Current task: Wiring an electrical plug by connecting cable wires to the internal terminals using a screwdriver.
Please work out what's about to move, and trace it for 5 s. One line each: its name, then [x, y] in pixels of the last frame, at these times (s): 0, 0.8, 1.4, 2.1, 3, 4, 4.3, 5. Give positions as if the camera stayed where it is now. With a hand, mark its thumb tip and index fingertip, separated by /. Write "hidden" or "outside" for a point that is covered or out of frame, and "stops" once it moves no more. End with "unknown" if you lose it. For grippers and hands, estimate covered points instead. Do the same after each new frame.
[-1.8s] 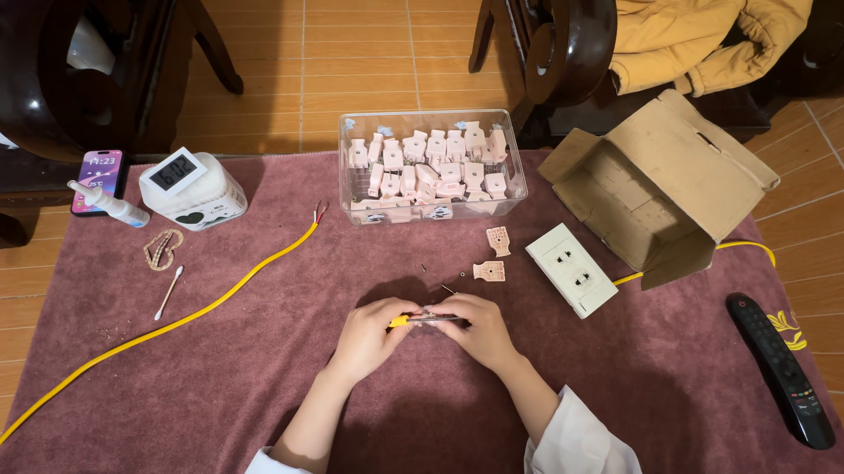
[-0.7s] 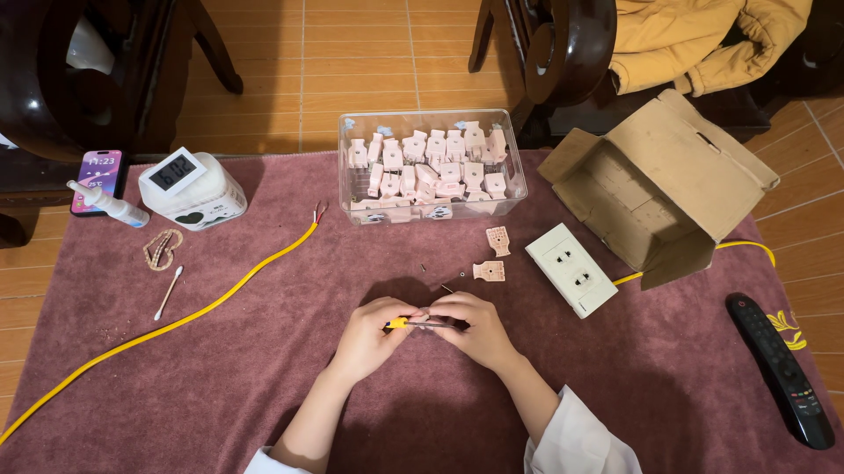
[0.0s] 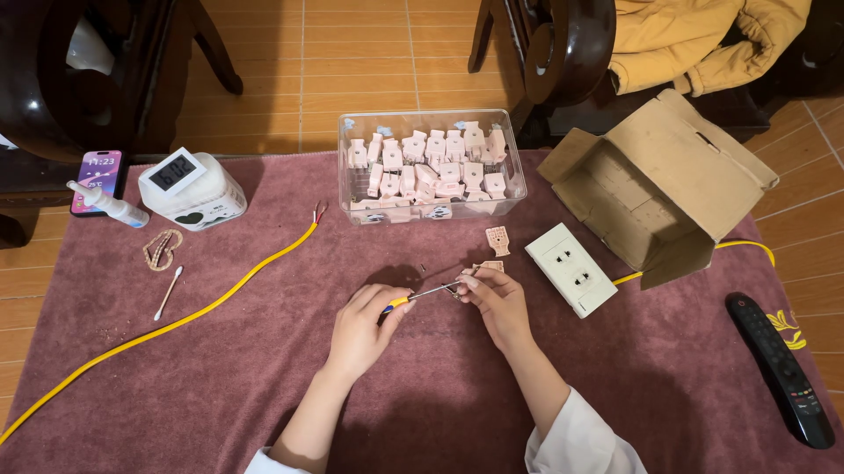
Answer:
left hand: [408, 305]/[411, 295] [403, 301]/[410, 295] [401, 300]/[409, 296] [400, 303]/[410, 299] [394, 304]/[408, 302] [402, 306]/[402, 275] [395, 299]/[403, 290] [392, 297]/[402, 294]

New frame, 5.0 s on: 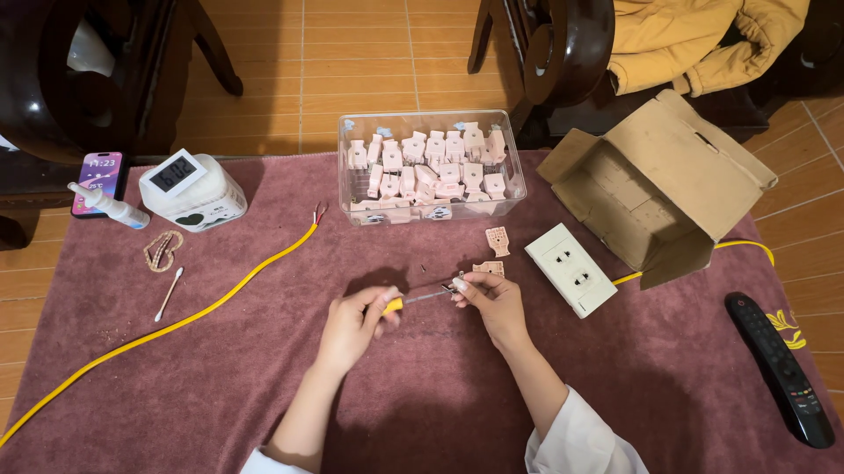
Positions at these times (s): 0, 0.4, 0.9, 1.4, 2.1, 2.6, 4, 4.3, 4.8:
yellow and blue screwdriver: [402, 302] [403, 297] [404, 299] [411, 310] [418, 334] stops
yellow cable: [178, 325] [178, 325] [178, 325] [178, 325] [178, 325] [178, 325] [236, 369] stops
metal plug prong: [455, 288] [455, 287] [456, 286] [471, 273] [461, 276] [458, 278] [462, 276] stops
left hand: [391, 297]/[401, 293] [398, 307]/[403, 285] [399, 306]/[407, 294] [407, 316]/[410, 306] [346, 276]/[337, 263] [335, 287]/[335, 274] [409, 305]/[418, 295] [417, 313]/[425, 307] [418, 315]/[424, 308]
right hand: [462, 285]/[463, 279] [463, 284]/[464, 278] [463, 282]/[463, 276] [478, 273]/[479, 266] [464, 281]/[465, 274] [462, 282]/[463, 276] [464, 280]/[465, 274] [468, 281]/[469, 274] [477, 275]/[478, 272]

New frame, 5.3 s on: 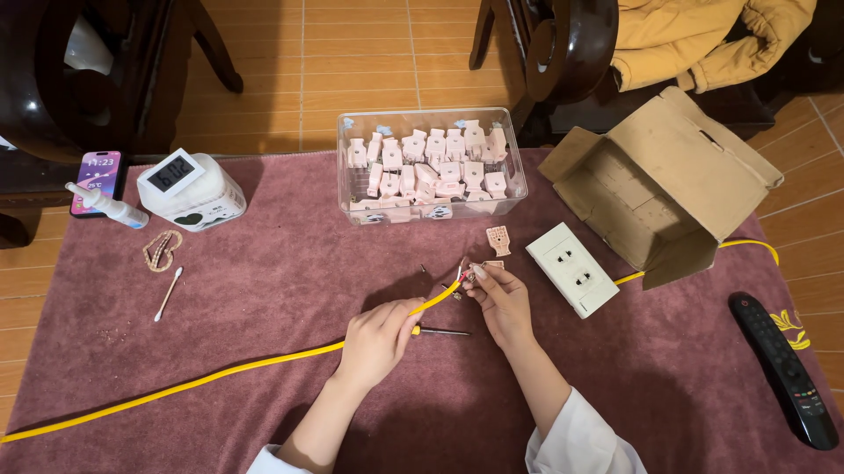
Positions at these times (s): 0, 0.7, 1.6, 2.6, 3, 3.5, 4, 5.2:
yellow and blue screwdriver: [419, 330] [419, 330] [419, 330] [419, 330] [438, 356] [404, 314] [402, 302] [401, 305]
metal plug prong: [470, 274] [471, 273] [468, 275] [466, 281] [466, 279] [466, 279] [460, 283] [453, 289]
left hand: [416, 313]/[421, 305] [417, 318]/[426, 308] [417, 319]/[429, 311] [422, 319]/[425, 311] [410, 385]/[425, 356] [405, 331]/[402, 307] [386, 308]/[400, 297] [394, 315]/[404, 290]
right hand: [481, 273]/[479, 269] [485, 270]/[483, 265] [482, 272]/[480, 268] [476, 278]/[477, 273] [478, 279]/[476, 272] [477, 279]/[477, 274] [472, 282]/[471, 276] [464, 287]/[464, 280]

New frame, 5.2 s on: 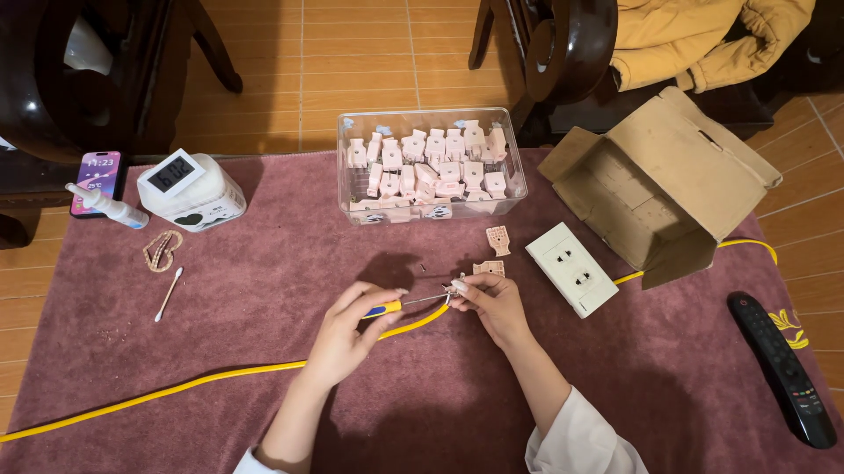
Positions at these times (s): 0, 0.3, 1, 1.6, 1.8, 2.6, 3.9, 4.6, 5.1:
yellow and blue screwdriver: [400, 305] [401, 303] [401, 306] [403, 305] [399, 306] [356, 284] stops
left hand: [393, 316]/[403, 291] [393, 314]/[401, 288] [384, 309]/[400, 288] [388, 314]/[403, 307] [386, 310]/[398, 290] [409, 323]/[405, 311] [411, 329]/[414, 322] stops

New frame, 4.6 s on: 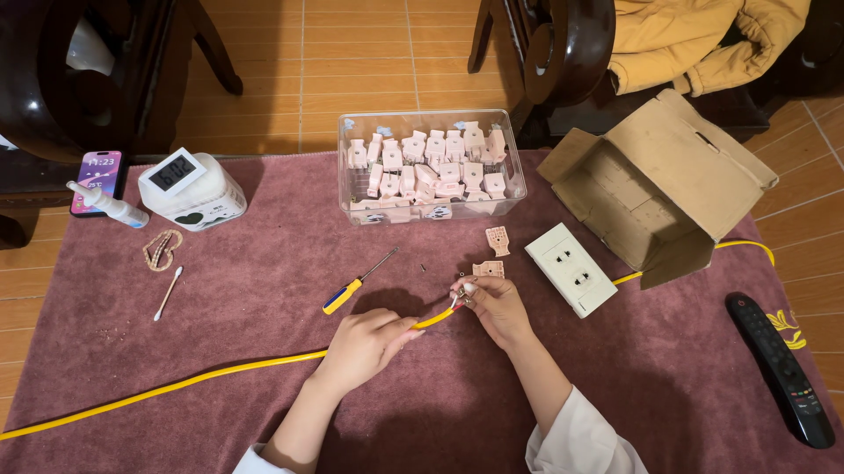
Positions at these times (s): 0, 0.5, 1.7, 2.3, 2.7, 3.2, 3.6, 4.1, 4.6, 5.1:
yellow and blue screwdriver: [357, 283] [357, 283] [357, 283] [357, 283] [359, 283] [383, 289] [392, 312] [392, 313] [390, 312] [395, 305]
metal plug prong: [460, 288] [462, 287] [458, 287] [458, 291] [454, 296] [453, 295] [453, 295] [452, 296] stops
left hand: [414, 332]/[416, 324] [410, 328]/[415, 323] [412, 326]/[415, 322] [415, 332]/[417, 326] [358, 313]/[364, 272] [378, 301]/[381, 284] [386, 311]/[396, 309] [382, 310]/[392, 315] [381, 305]/[380, 328] [390, 316]/[397, 294]

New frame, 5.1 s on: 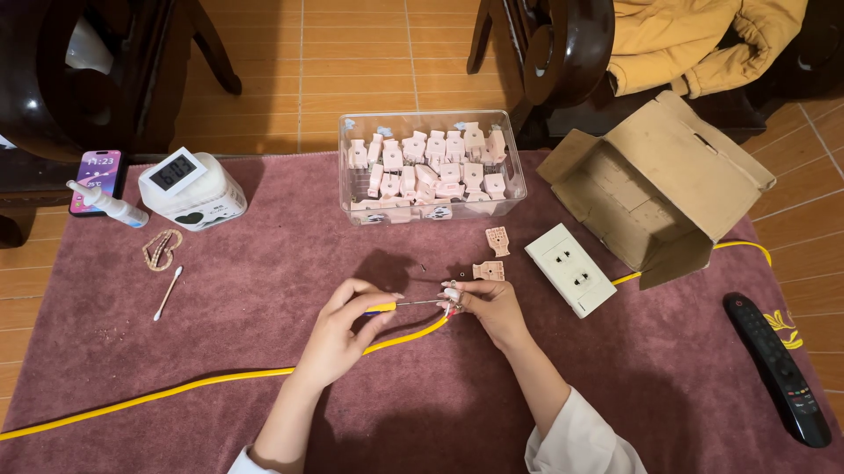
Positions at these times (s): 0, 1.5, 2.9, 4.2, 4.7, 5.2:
yellow and blue screwdriver: [394, 305] [376, 298] [362, 280] stops
metal plug prong: [456, 304] [458, 301] [433, 250] [458, 275] hidden hidden
metal plug prong: [446, 300] [450, 293] [426, 246] [452, 269] hidden hidden
pink plug casing half: [489, 271] [489, 271] hidden [470, 289] [466, 280] [471, 277]
pink plug casing half: [497, 241] [497, 241] [480, 246] stops
left hand: [390, 316]/[396, 294] [411, 338]/[407, 326] [391, 304]/[391, 305] [408, 322]/[406, 312] [407, 325]/[416, 304] [404, 326]/[416, 304]
right hand: [455, 293]/[454, 280] [460, 288]/[460, 280] [465, 284]/[461, 269] [466, 287]/[461, 278] [467, 285]/[458, 264] [474, 288]/[465, 259]

